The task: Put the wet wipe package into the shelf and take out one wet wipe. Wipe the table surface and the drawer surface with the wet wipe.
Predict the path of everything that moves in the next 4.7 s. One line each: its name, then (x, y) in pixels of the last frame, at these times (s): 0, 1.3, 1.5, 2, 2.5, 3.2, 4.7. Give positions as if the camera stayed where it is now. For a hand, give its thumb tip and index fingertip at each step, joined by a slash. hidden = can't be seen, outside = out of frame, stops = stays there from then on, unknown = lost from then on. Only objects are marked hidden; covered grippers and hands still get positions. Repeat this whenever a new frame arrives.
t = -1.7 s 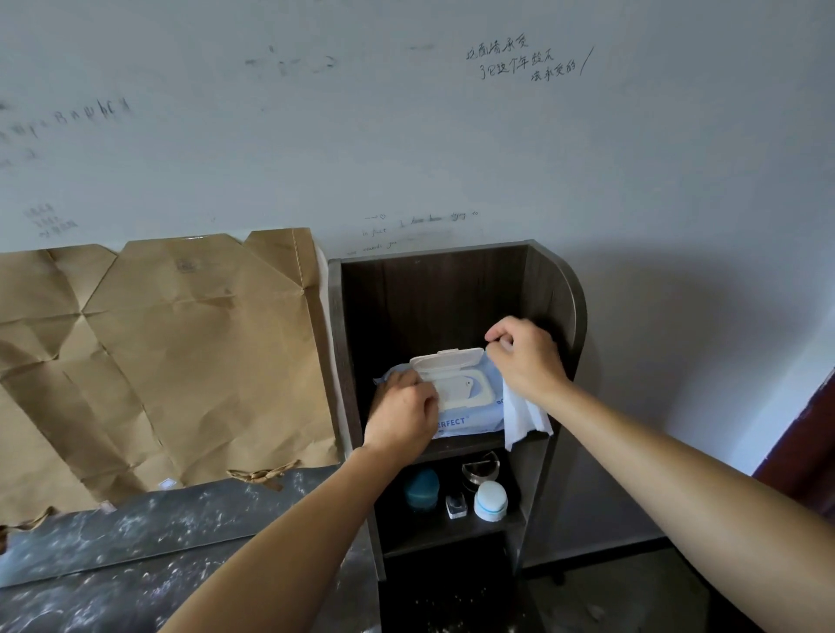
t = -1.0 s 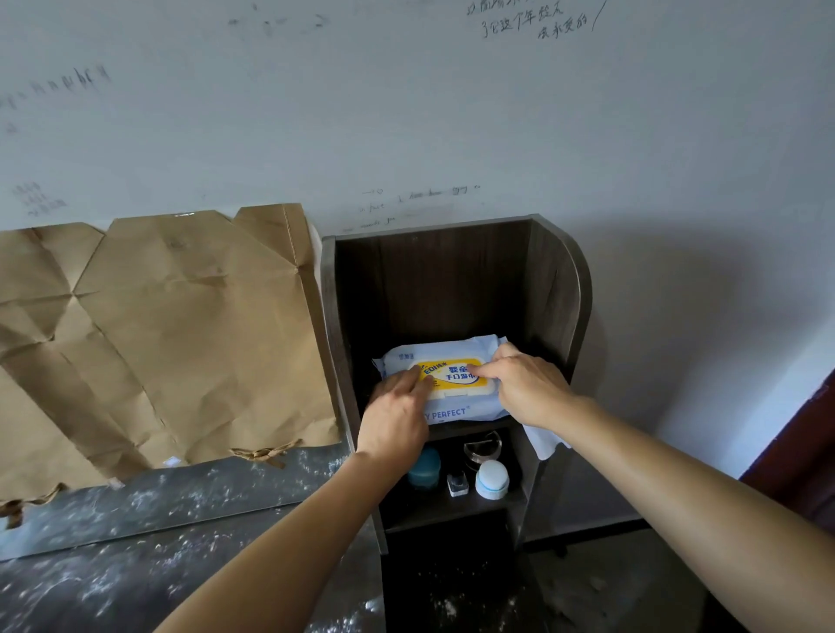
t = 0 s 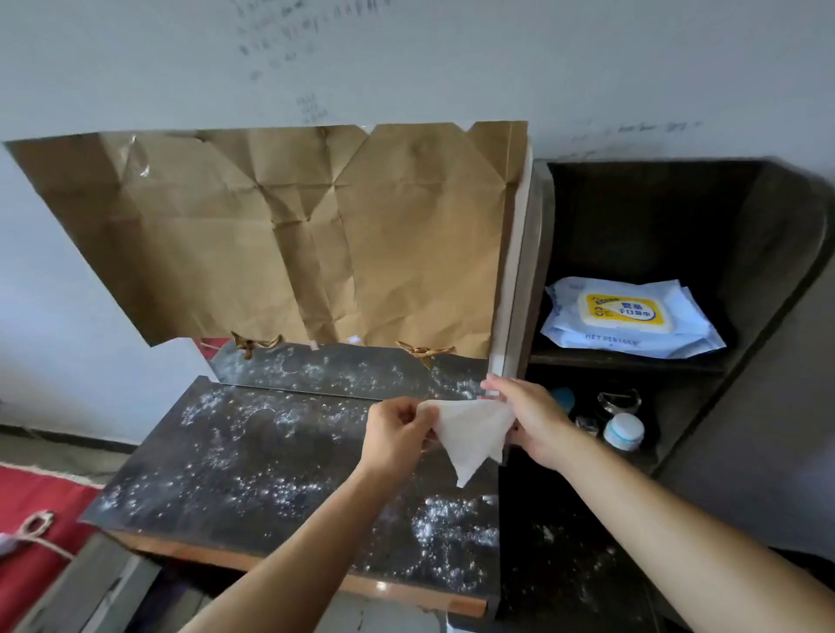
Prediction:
white wet wipe: (470, 433) (181, 437) (176, 432) (151, 432) (158, 440) (189, 419) (194, 394)
left hand: (430, 410)/(437, 424) (160, 446)/(152, 448) (149, 429)/(150, 438) (124, 416)/(128, 418) (124, 423)/(147, 417) (138, 432)/(147, 414) (143, 431)/(147, 441)
right hand: (483, 382)/(480, 391) (194, 415)/(197, 418) (197, 407)/(192, 409) (169, 421)/(178, 408) (176, 448)/(194, 456) (219, 392)/(223, 378) (188, 407)/(188, 387)

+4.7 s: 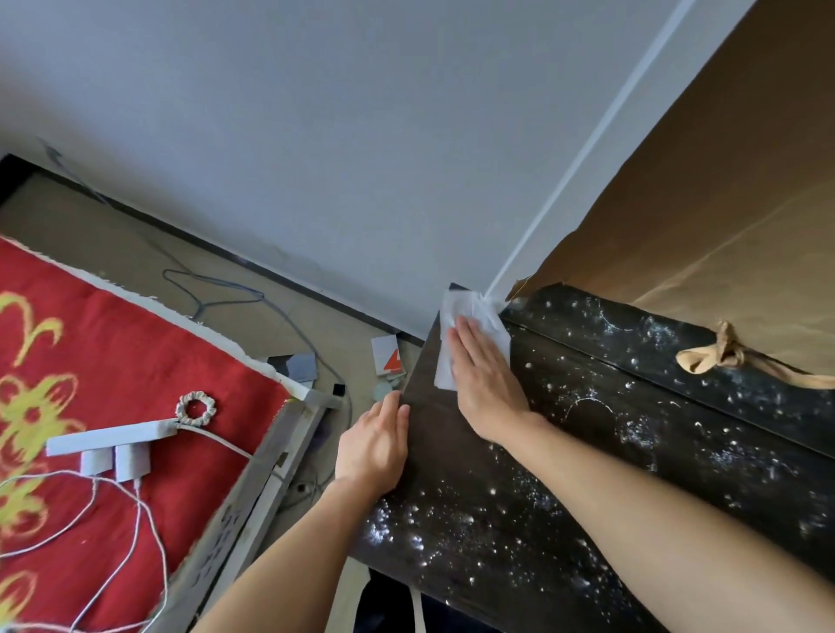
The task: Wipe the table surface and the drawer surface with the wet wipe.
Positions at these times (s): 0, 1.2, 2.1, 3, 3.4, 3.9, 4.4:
white wet wipe: (471, 337) (505, 381) (463, 346) (521, 424) (595, 380) (558, 361) (528, 426)
left hand: (406, 403)/(402, 410) (407, 404)/(399, 417) (407, 405)/(396, 422) (447, 378)/(453, 349) stops
right hand: (461, 359)/(457, 319) (515, 420)/(489, 379) (475, 372)/(445, 334) (506, 465)/(501, 410) (555, 378)/(595, 354) (547, 384)/(536, 354) (531, 431)/(541, 421)

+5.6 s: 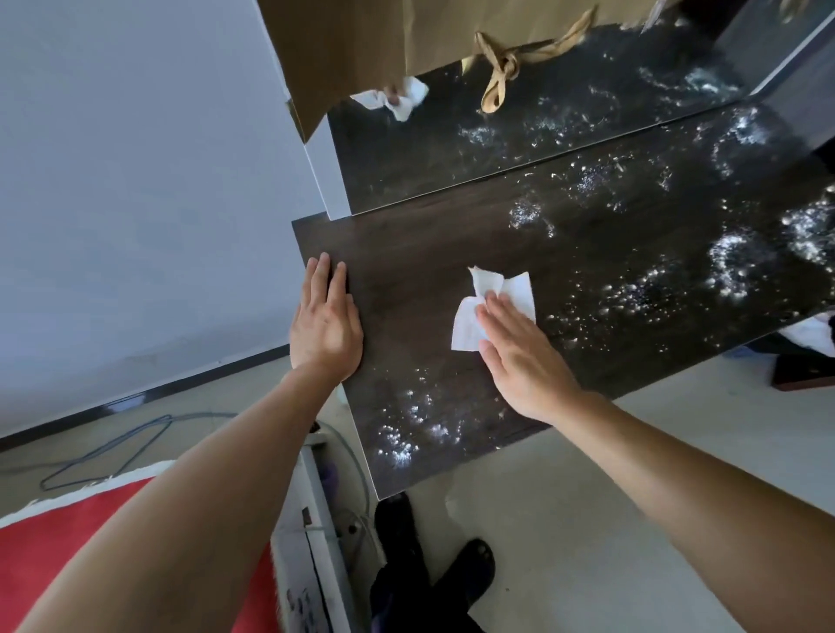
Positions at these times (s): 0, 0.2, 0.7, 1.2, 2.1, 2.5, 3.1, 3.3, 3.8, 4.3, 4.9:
white wet wipe: (493, 311) (421, 372) (399, 387) (542, 399) (493, 391) (601, 346) (516, 357) (597, 286) (569, 232) (495, 226) (473, 216)
left hand: (344, 294)/(337, 264) (345, 292)/(341, 264) (338, 295)/(335, 260) (348, 294)/(338, 260) (350, 296)/(340, 258) (411, 318)/(392, 286) (413, 314)/(393, 285) (412, 314)/(392, 284) (408, 318)/(391, 293) stops
right hand: (486, 338)/(486, 307) (418, 415)/(408, 371) (399, 425)/(388, 385) (504, 435)/(534, 398) (459, 432)/(480, 389) (592, 370)/(591, 343) (520, 384)/(508, 354) (586, 316)/(593, 276) (557, 265)/(559, 227) (506, 266)/(490, 220) (486, 245)/(467, 206)

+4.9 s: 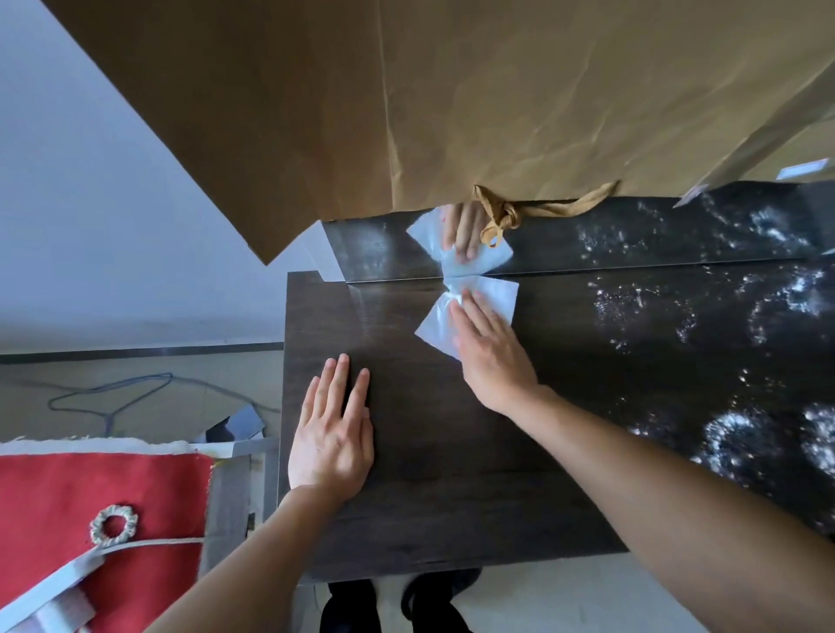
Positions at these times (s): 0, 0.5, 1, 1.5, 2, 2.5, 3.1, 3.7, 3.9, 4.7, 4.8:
white wet wipe: (467, 312) (483, 342) (527, 340) (374, 314) (408, 511) (677, 524) (568, 474) (663, 340) (578, 327) (617, 287) (564, 298)
left hand: (359, 409)/(358, 374) (359, 408)/(358, 373) (358, 409)/(359, 374) (278, 483)/(297, 437) (250, 483)/(262, 459) (426, 487)/(435, 457) (465, 437)/(449, 403) (468, 435)/(449, 403) (467, 429)/(451, 396) (469, 422)/(456, 388) (467, 424)/(456, 389)
right hand: (473, 345)/(463, 301) (502, 349)/(493, 347) (510, 370)/(515, 338) (350, 332)/(363, 292) (391, 552)/(391, 497) (652, 551)/(663, 517) (560, 519)/(551, 473) (645, 367)/(648, 337) (564, 367)/(571, 330) (593, 312)/(593, 282) (553, 330)/(541, 299)

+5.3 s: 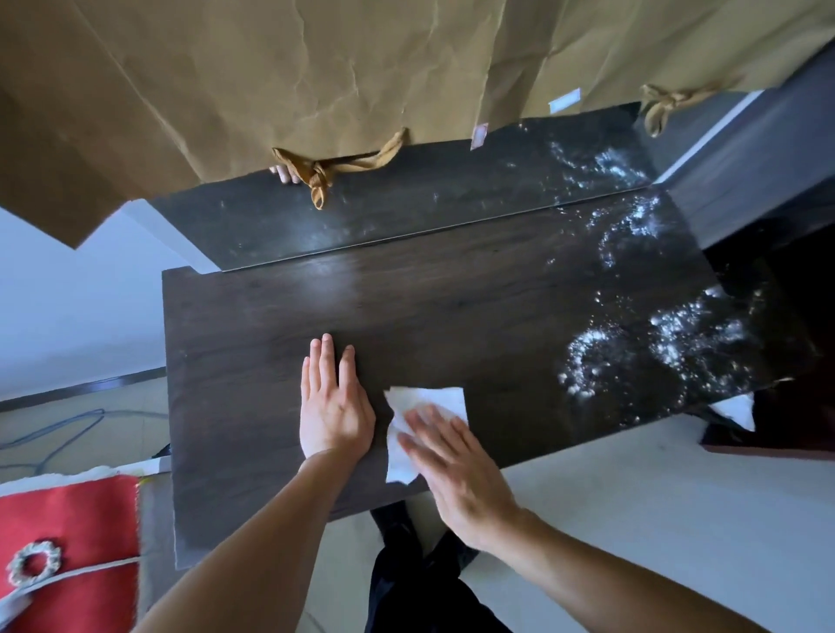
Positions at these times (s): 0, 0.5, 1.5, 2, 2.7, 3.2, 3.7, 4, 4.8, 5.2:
white wet wipe: (424, 428) (654, 380) (553, 413) (567, 362) (571, 268) (643, 216) (612, 213) (613, 233) (642, 218) (654, 201)
left hand: (351, 381)/(345, 355) (416, 400)/(415, 367) (449, 358)/(446, 332) (449, 357)/(448, 332) (449, 356)/(449, 328) (452, 352)/(453, 324) (466, 335)/(451, 310) stops
right hand: (432, 461)/(403, 431) (674, 414)/(665, 378) (533, 424)/(564, 383) (544, 364)/(580, 333) (546, 268)/(588, 253) (616, 208)/(660, 202) (593, 206)/(632, 197) (599, 234)/(613, 212) (647, 226)/(640, 214) (657, 229)/(649, 212)

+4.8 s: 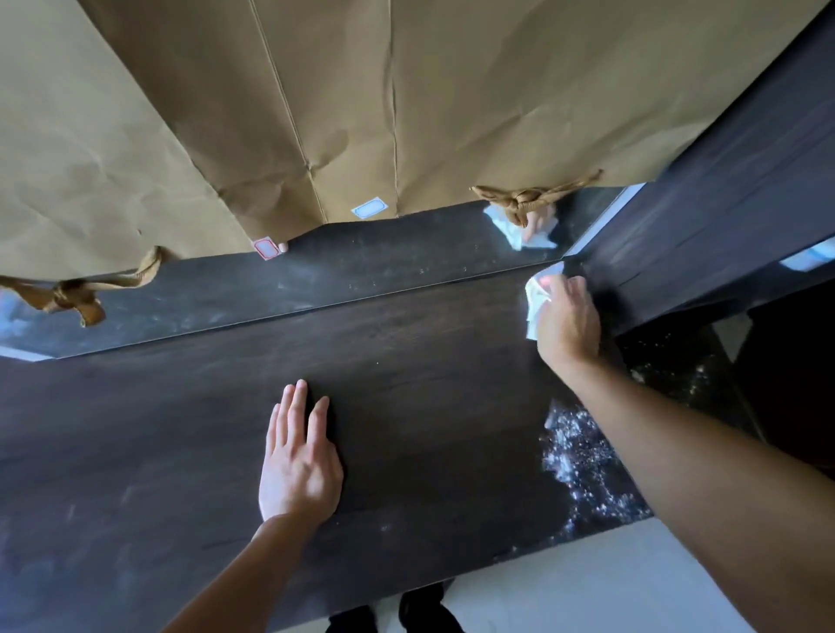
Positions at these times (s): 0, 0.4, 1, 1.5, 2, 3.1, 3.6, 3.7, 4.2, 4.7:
white wet wipe: (544, 299) (561, 278) (421, 304) (456, 322) (384, 414) (664, 460) (610, 431) (613, 457) (578, 453) (632, 417)
left hand: (319, 439)/(317, 405) (317, 438)/(317, 404) (316, 436)/(319, 404) (232, 508)/(241, 469) (222, 518)/(231, 477) (443, 482)/(428, 442) stops
right hand: (548, 308)/(544, 293) (563, 310)/(557, 289) (427, 316)/(421, 307) (449, 335)/(457, 314) (379, 435)/(366, 414) (667, 472)/(662, 445) (604, 466)/(592, 430) (611, 499)/(591, 456) (574, 502)/(555, 448) (597, 451)/(604, 405)

